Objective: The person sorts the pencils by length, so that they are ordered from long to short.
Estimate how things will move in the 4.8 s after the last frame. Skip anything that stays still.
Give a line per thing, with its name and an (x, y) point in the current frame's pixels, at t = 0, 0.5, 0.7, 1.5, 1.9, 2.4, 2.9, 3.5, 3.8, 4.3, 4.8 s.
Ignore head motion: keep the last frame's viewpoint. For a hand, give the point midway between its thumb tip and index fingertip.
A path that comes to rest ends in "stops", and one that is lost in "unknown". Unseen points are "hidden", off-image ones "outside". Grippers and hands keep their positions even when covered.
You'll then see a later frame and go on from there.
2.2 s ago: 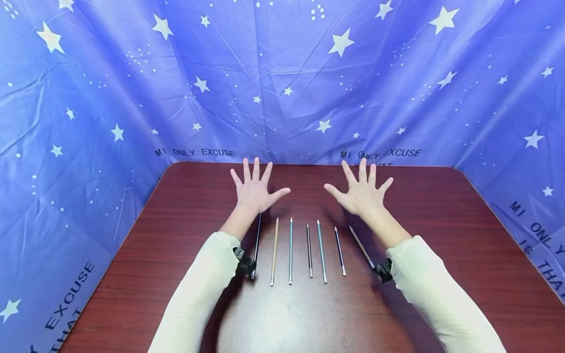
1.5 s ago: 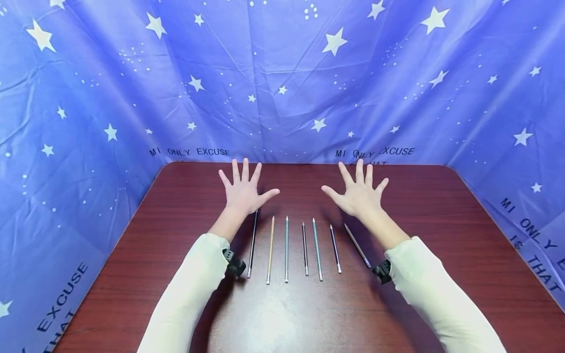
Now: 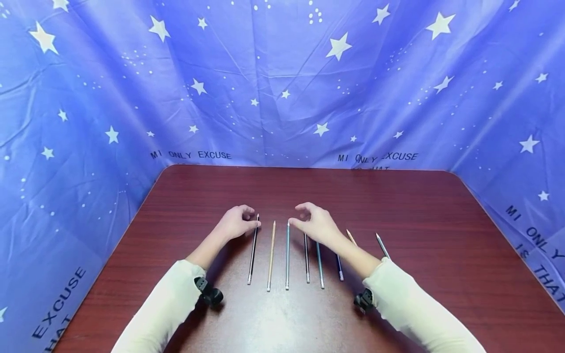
black pencil: (253, 250) (253, 250) (253, 250) (253, 249) (253, 249) (252, 249) (253, 248) (252, 246) (255, 245) (264, 243) (267, 238)
yellow pencil: (271, 256) (271, 256) (271, 256) (271, 256) (270, 255) (271, 254) (270, 254) (270, 250) (273, 246) (278, 241) (288, 235)
left hand: (259, 218) (262, 220) (263, 220) (263, 221) (263, 221) (262, 221) (259, 221) (260, 217) (261, 215) (268, 211) (270, 208)
right hand: (296, 215) (277, 230) (275, 231) (273, 233) (271, 239) (272, 233) (269, 235) (270, 233) (273, 229) (278, 223) (290, 218)

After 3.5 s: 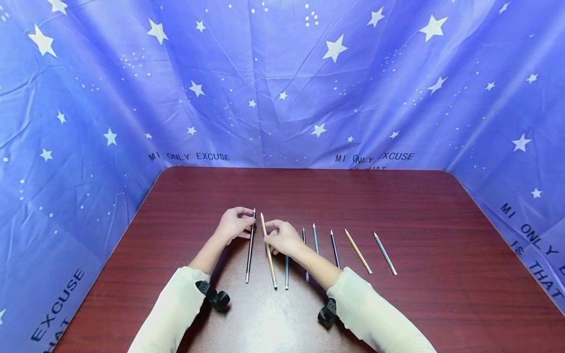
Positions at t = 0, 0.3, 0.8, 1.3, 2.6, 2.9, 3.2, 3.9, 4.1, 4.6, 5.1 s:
black pencil: (251, 246) (254, 245) (263, 242) (266, 238) (273, 231) (273, 226) (271, 222) (266, 204) (263, 199) (259, 202) (257, 210)
yellow pencil: (268, 250) (271, 246) (277, 240) (287, 235) (294, 231) (296, 231) (297, 231) (301, 231) (302, 231) stops
left hand: (258, 218) (260, 216) (266, 211) (269, 208) (275, 201) (276, 196) (274, 193) (268, 177) (265, 173) (263, 177) (260, 189)
right hand: (268, 233) (272, 229) (277, 223) (288, 218) (296, 214) (298, 213) (299, 212) (302, 213) (303, 214) (306, 214) (308, 216)

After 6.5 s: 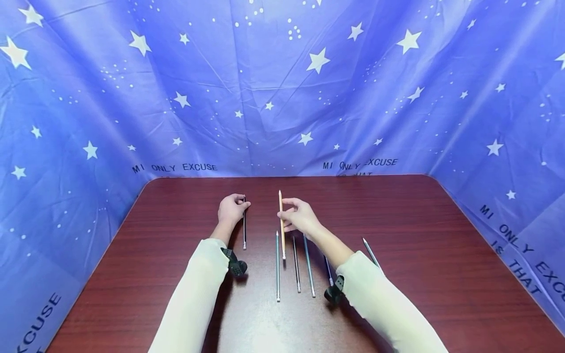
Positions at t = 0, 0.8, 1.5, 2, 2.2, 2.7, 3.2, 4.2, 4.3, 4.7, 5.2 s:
yellow pencil: (282, 225) (266, 218) (258, 219) stops
right hand: (283, 209) (266, 203) (260, 204) (256, 204) (256, 204) (256, 204) (255, 206) (255, 207) (255, 207) (255, 207) (260, 204)

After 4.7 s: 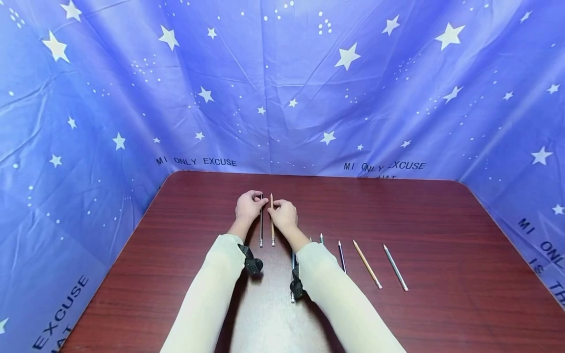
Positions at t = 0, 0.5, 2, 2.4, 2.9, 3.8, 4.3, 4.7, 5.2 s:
left hand: (268, 196) (268, 194) (283, 206) (289, 214) (298, 227) (304, 239) stops
right hand: (274, 206) (279, 203) (302, 208) (310, 215) (321, 228) (325, 245) stops

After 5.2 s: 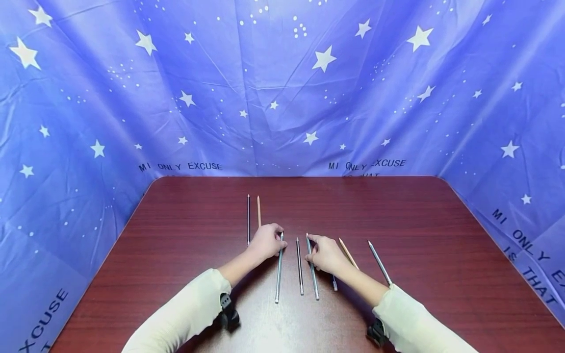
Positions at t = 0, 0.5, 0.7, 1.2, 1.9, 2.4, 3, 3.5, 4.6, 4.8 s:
light blue pencil: (280, 267) (279, 266) (278, 265) (276, 264) (278, 260) (280, 256) (283, 251) (279, 244) (275, 219) (275, 218)
light blue pencil: (313, 266) (312, 266) (313, 266) (314, 262) (311, 256) (311, 251) (309, 248) stops
left hand: (289, 239) (287, 239) (287, 239) (287, 238) (282, 230) (282, 226) (284, 220) (281, 214) (277, 192) (276, 192)
right hand: (310, 247) (312, 247) (312, 248) (312, 248) (312, 241) (315, 233) stops

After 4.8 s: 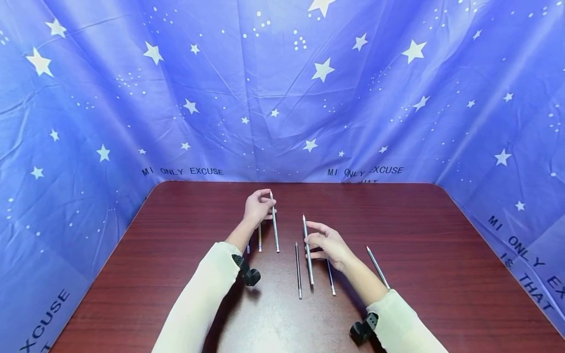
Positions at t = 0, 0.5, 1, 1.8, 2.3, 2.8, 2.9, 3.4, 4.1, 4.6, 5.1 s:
light blue pencil: (308, 250) (309, 250) (309, 250) (310, 249) (311, 248) (312, 247) (312, 247) (312, 245) (308, 234) (304, 225) (296, 222)
right hand: (311, 233) (311, 234) (312, 234) (314, 233) (314, 231) (314, 230) (314, 230) (312, 230) (310, 220) (306, 212) (298, 209)

